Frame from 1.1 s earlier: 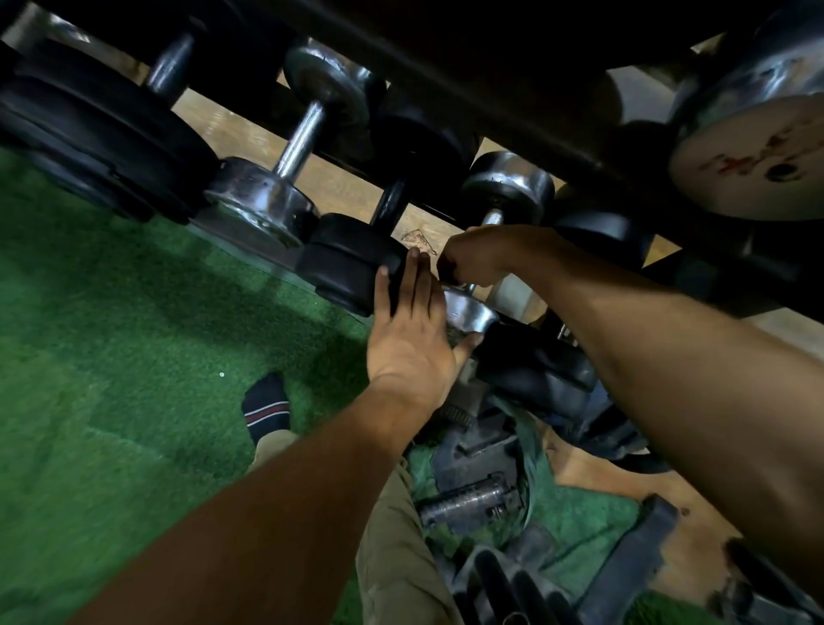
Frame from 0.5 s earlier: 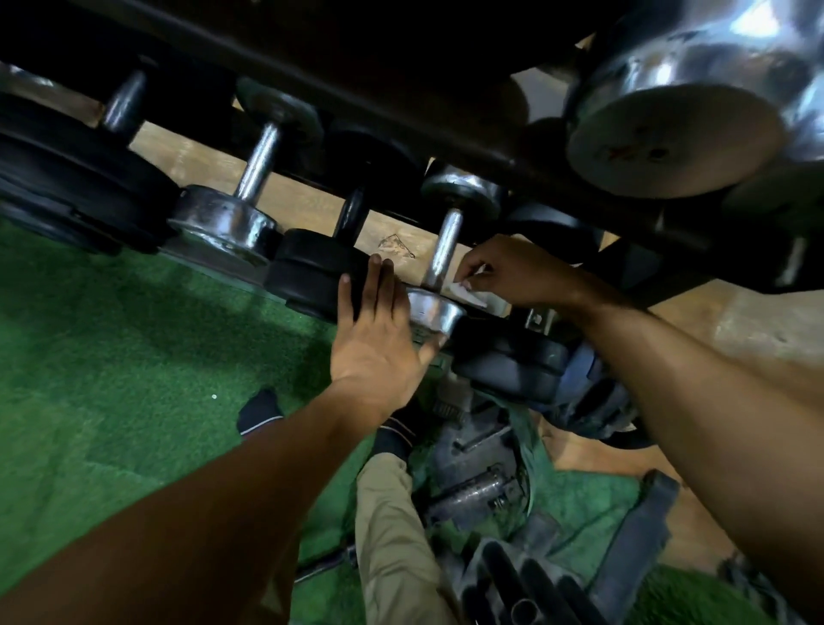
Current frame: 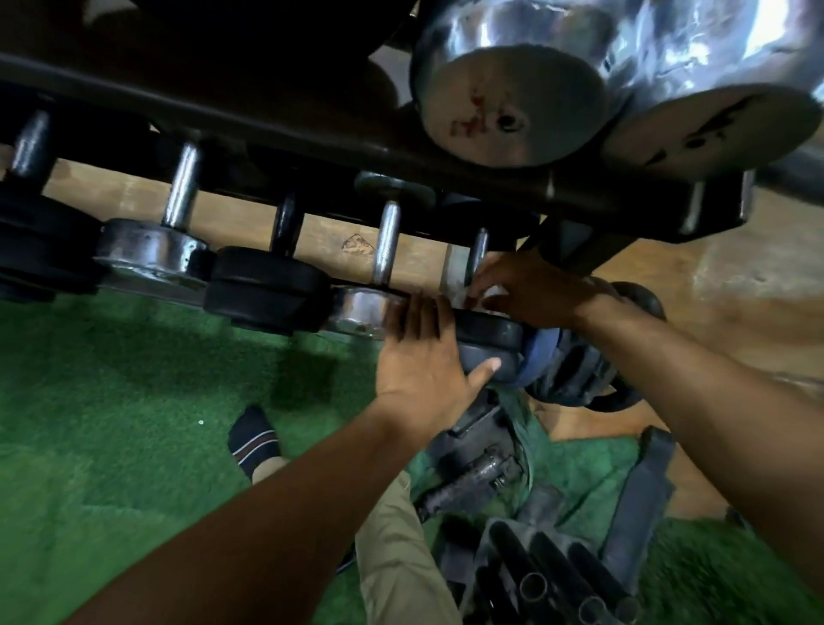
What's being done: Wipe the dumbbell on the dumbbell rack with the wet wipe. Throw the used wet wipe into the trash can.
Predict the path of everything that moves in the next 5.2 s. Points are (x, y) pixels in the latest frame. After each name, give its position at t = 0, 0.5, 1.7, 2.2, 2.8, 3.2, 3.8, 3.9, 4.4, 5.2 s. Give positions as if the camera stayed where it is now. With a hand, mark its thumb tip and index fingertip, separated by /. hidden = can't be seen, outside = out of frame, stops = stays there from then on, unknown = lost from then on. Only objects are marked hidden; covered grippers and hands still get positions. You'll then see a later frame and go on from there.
white wet wipe: (491, 295) (458, 289) (482, 249) (448, 275) (477, 238) (465, 259) (447, 288) (444, 293) (467, 272) outside
left hand: (496, 356)/(437, 289) (498, 352)/(434, 289) (497, 351)/(436, 290) (495, 351)/(434, 290) (497, 350)/(436, 289) (496, 350)/(437, 290) (494, 356)/(436, 288) (490, 360)/(438, 287) (424, 370)/(388, 301) outside
right hand: (485, 304)/(473, 304) (479, 297)/(467, 301) (495, 259)/(497, 263) (492, 297)/(478, 295) (495, 250)/(493, 241) (481, 271)/(490, 275) (458, 285)/(456, 296) (450, 293)/(461, 306) (471, 267)/(468, 278) outside

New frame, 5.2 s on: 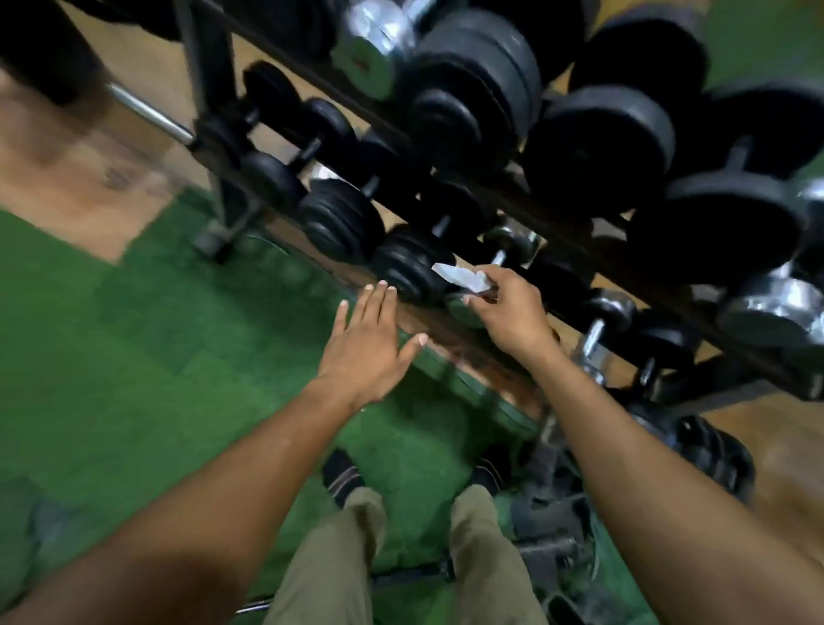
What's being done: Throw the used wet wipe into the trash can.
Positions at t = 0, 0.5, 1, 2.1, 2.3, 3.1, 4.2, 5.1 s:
white wet wipe: (462, 277) (148, 112) outside outside outside outside outside outside
left hand: (423, 329)/(388, 281) (87, 200)/(13, 140) outside outside outside outside outside outside
right hand: (467, 298)/(467, 276) (210, 134)/(197, 137) outside outside outside outside outside outside

